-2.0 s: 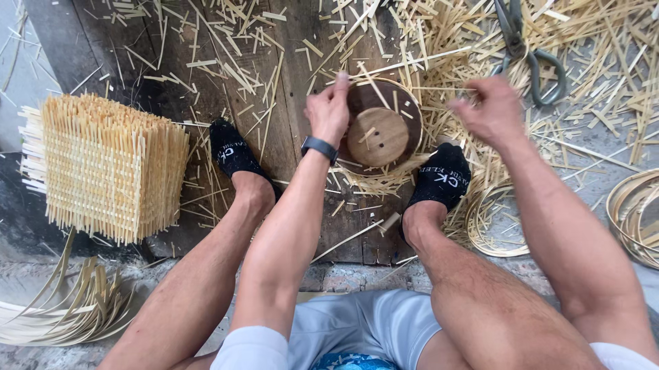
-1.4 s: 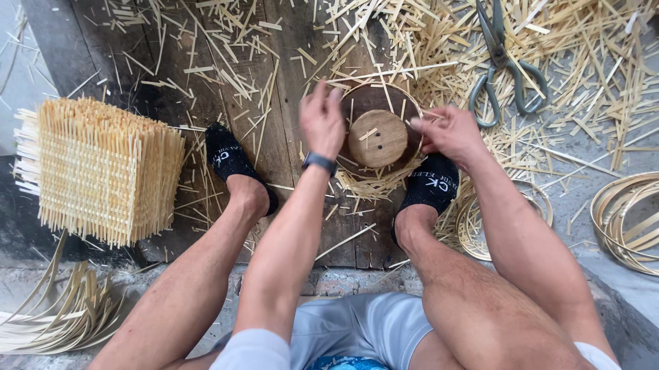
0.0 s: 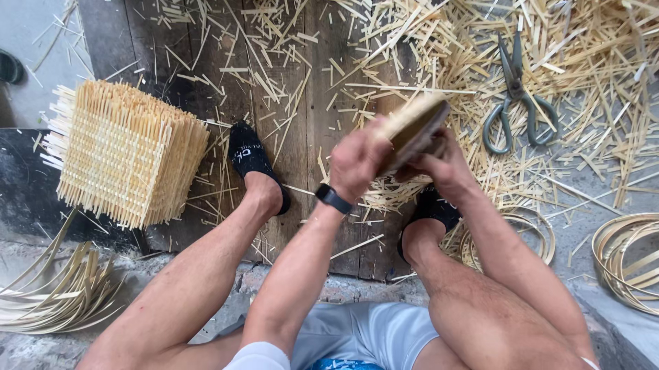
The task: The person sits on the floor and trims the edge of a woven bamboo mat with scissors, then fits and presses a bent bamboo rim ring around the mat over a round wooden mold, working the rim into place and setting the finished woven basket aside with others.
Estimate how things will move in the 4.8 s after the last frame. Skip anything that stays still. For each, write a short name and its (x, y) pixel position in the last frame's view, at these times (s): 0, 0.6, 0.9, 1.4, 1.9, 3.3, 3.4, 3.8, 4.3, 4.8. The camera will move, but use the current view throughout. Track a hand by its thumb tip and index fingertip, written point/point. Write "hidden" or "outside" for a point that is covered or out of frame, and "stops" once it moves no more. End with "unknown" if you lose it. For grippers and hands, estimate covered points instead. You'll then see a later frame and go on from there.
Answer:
round wooden mold: (416, 139) (470, 179) (474, 186) (394, 126) (382, 117) (382, 117) (382, 117) hidden hidden hidden
round woven bamboo basket: (408, 120) (382, 139) hidden hidden hidden hidden hidden hidden hidden hidden
woven bamboo mat: (111, 156) (111, 156) (111, 156) (111, 156) (110, 141) (49, 102) (85, 105) (379, 128) (385, 136) (382, 134)
left hand: (383, 143)/(380, 124) (343, 126)/(340, 129) outside (356, 115)/(353, 105) (166, 164)/(137, 154) (79, 136)/(48, 102) (148, 135)/(125, 101) (364, 176)/(375, 153) (330, 146)/(320, 133) (278, 128)/(253, 109)
right hand: (409, 162)/(412, 136) (504, 191)/(478, 168) (505, 196)/(481, 180) (435, 134)/(417, 134) (422, 147)/(413, 151) (431, 143)/(425, 142) (449, 133)/(441, 130) (425, 135)/(434, 121) (451, 155)/(463, 140) (548, 231)/(555, 231)

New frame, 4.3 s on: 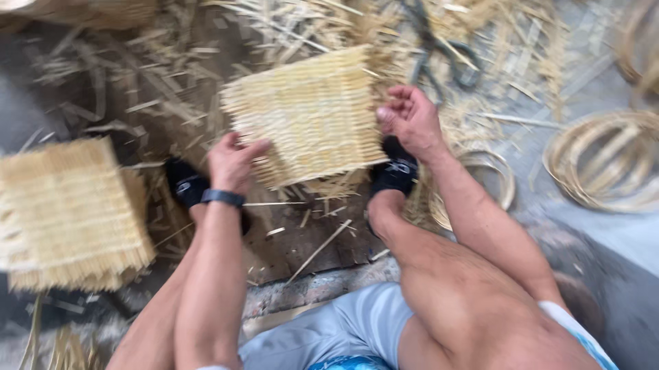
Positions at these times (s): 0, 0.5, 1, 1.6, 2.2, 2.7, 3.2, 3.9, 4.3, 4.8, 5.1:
woven bamboo mat: (306, 117) (300, 117) (300, 117) (300, 117) (300, 117) (300, 117) (300, 117) (315, 103) (318, 102) (307, 115) (309, 113)
bamboo rim ring: hidden (474, 185) (444, 100) (326, 167) (310, 107) (310, 107) (314, 109) (322, 108) (322, 111) (316, 117) (314, 104)
left hand: (267, 144)/(254, 134) (201, 143)/(167, 133) (337, 77)/(358, 103) (227, 101)/(236, 133) (260, 112)/(252, 107) (266, 120)/(257, 116) (268, 119)/(261, 115) (297, 67)/(299, 61) (299, 67)/(303, 59) (295, 61)/(298, 59) (310, 92)/(282, 78)
right hand: (386, 114)/(393, 96) (502, 157)/(508, 155) (440, 182)/(437, 177) (354, 47)/(377, 89) (351, 84)/(353, 72) (351, 89)/(353, 78) (355, 92)/(357, 83) (306, 172)/(296, 119) (301, 161)/(293, 120) (313, 55)/(311, 64) (480, 24)/(487, 25)

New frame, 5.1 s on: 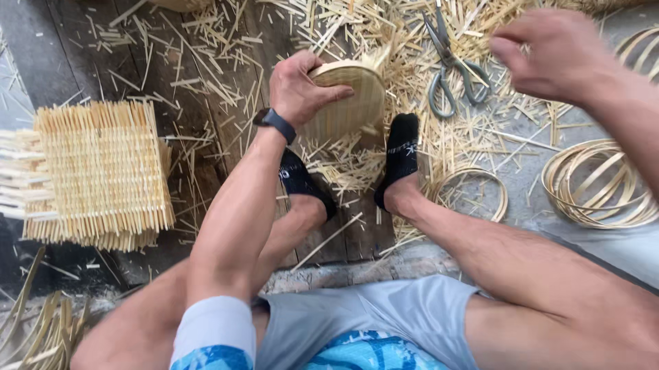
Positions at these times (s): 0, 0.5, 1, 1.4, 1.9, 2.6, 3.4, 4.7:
large metal scissors: (449, 61) (449, 61) (457, 72) (408, 104) (411, 93) (411, 89) (394, 86) (399, 97)
round wooden mold: hidden (338, 103) (345, 109) (341, 110) (342, 104) (343, 112) (340, 114) (348, 122)
bamboo rim ring: (345, 103) (338, 104) (344, 109) (340, 110) (341, 105) (341, 112) (338, 114) (346, 121)
left hand: (343, 92)/(320, 77) (355, 119)/(312, 91) (362, 133)/(353, 73) (365, 132)/(343, 86) (366, 129)/(349, 83) (358, 146)/(355, 86) (352, 150)/(356, 91) (358, 159)/(365, 105)
right hand: (498, 50)/(503, 52) (441, 100)/(462, 75) (435, 116)/(442, 118) (401, 137)/(419, 143) (430, 105)/(446, 102) (428, 102)/(439, 95) (412, 101)/(430, 90) (420, 108)/(434, 100)

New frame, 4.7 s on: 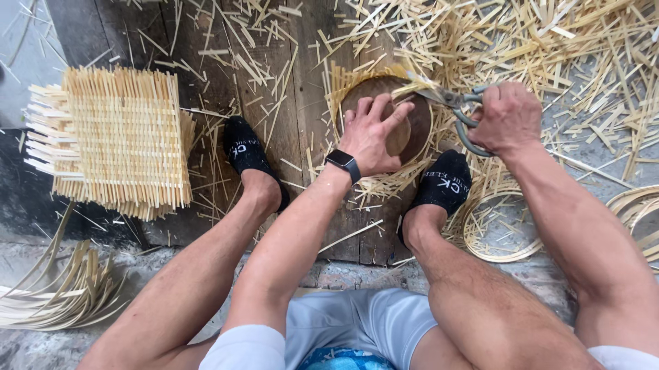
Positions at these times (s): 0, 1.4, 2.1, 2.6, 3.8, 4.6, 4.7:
large metal scissors: (453, 100) (441, 91) (529, 64) (533, 59) stops
round wooden mold: (388, 121) (387, 127) (386, 124) (383, 133) (383, 121) (409, 131) (437, 130)
woven bamboo mat: (382, 116) (387, 126) (387, 122) (384, 129) (384, 122) (383, 112) (364, 105)
bamboo rim ring: (386, 120) (387, 126) (387, 122) (384, 129) (384, 122) (383, 112) (364, 105)
left hand: (391, 164)/(412, 106) (393, 160)/(410, 103) (400, 140)/(372, 87) (379, 81)/(367, 80) (357, 149)/(359, 146) (359, 99)/(365, 92) (315, 83)/(328, 94)
right hand: (475, 112)/(495, 105) (464, 107)/(491, 94) (501, 100)/(545, 79) (420, 116)/(426, 119) (418, 141)/(421, 140) (414, 151)/(422, 130) (456, 155)/(438, 123)

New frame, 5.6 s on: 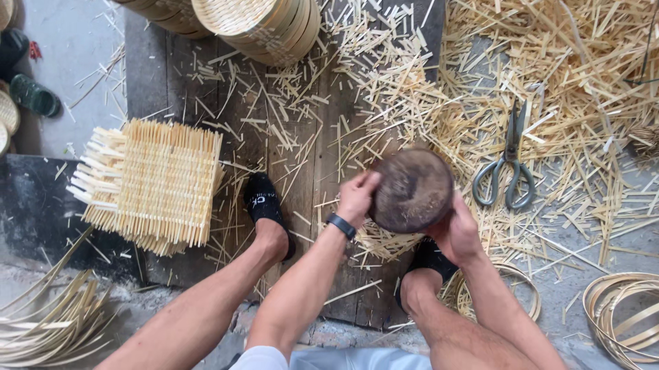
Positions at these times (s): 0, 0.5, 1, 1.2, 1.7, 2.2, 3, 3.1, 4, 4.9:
round wooden mold: (411, 191) (388, 168) hidden hidden hidden hidden hidden hidden hidden hidden
woven bamboo mat: (168, 182) (159, 175) (390, 176) (392, 176) (401, 168) (226, 161) (211, 162) stops
woven bamboo mat: hidden hidden hidden hidden hidden (407, 170) (379, 183) (374, 182) (387, 188) (387, 188)
bamboo rim ring: hidden hidden hidden hidden hidden hidden hidden hidden (635, 236) (399, 214)
left hand: (378, 175)/(378, 170) (214, 184)/(181, 164) (376, 228)/(396, 211) (342, 177)/(316, 160) (329, 175)/(333, 175) (179, 183)/(173, 180) (341, 190)/(325, 173) (336, 187)/(309, 166) (422, 182)/(436, 186) (330, 162)/(337, 188)
right hand: (454, 194)/(420, 188) (425, 199)/(418, 200) (439, 186)/(430, 183) (428, 190)/(435, 183) (453, 183)/(456, 178) (453, 187)/(455, 180) (466, 204)/(473, 198) (501, 237)/(516, 228) (531, 276)/(534, 273) (488, 157)/(458, 183)

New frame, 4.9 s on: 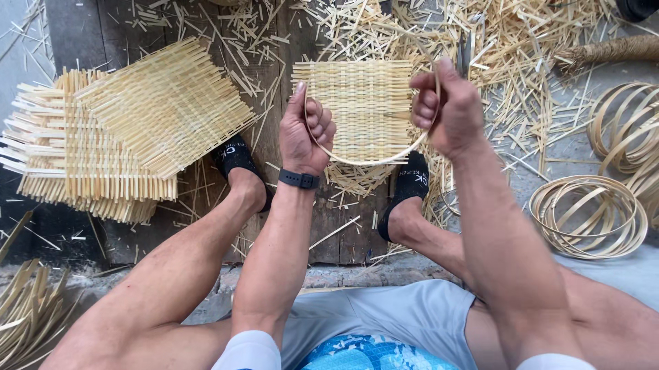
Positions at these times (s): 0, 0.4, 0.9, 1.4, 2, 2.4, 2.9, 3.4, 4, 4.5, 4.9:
large metal scissors: (464, 57) (464, 57) (464, 57) (464, 57) (464, 57) (464, 57) (464, 57) (464, 57) (464, 57) (469, 104) (399, 117)
woven bamboo mat: (355, 110) (355, 110) (355, 110) (355, 110) (355, 110) (369, 105) (353, 116) (354, 120) (350, 129) (353, 130) (347, 132)
bamboo rim ring: (371, 128) (358, 111) (352, 120) (351, 117) (356, 120) (361, 121) (353, 124) (353, 120) (345, 132) stops
left hand: (298, 87)/(308, 113) (289, 91)/(303, 93) (310, 121)/(304, 116) (309, 118)/(304, 115) (335, 87)/(330, 77) (355, 76)/(356, 75) (357, 74)/(356, 74) (362, 101)/(349, 78) (345, 177)/(336, 144) (371, 151)/(362, 104) (365, 156)/(349, 107)
right hand: (445, 57)/(421, 87) (407, 94)/(408, 85) (392, 113)/(397, 103) (392, 109)/(394, 107) (390, 111)/(396, 107) (336, 154)/(330, 126) (366, 74)/(365, 75) (444, 45)/(440, 53) (439, 124)/(468, 110) (446, 141)/(452, 145) (388, 151)/(395, 162)

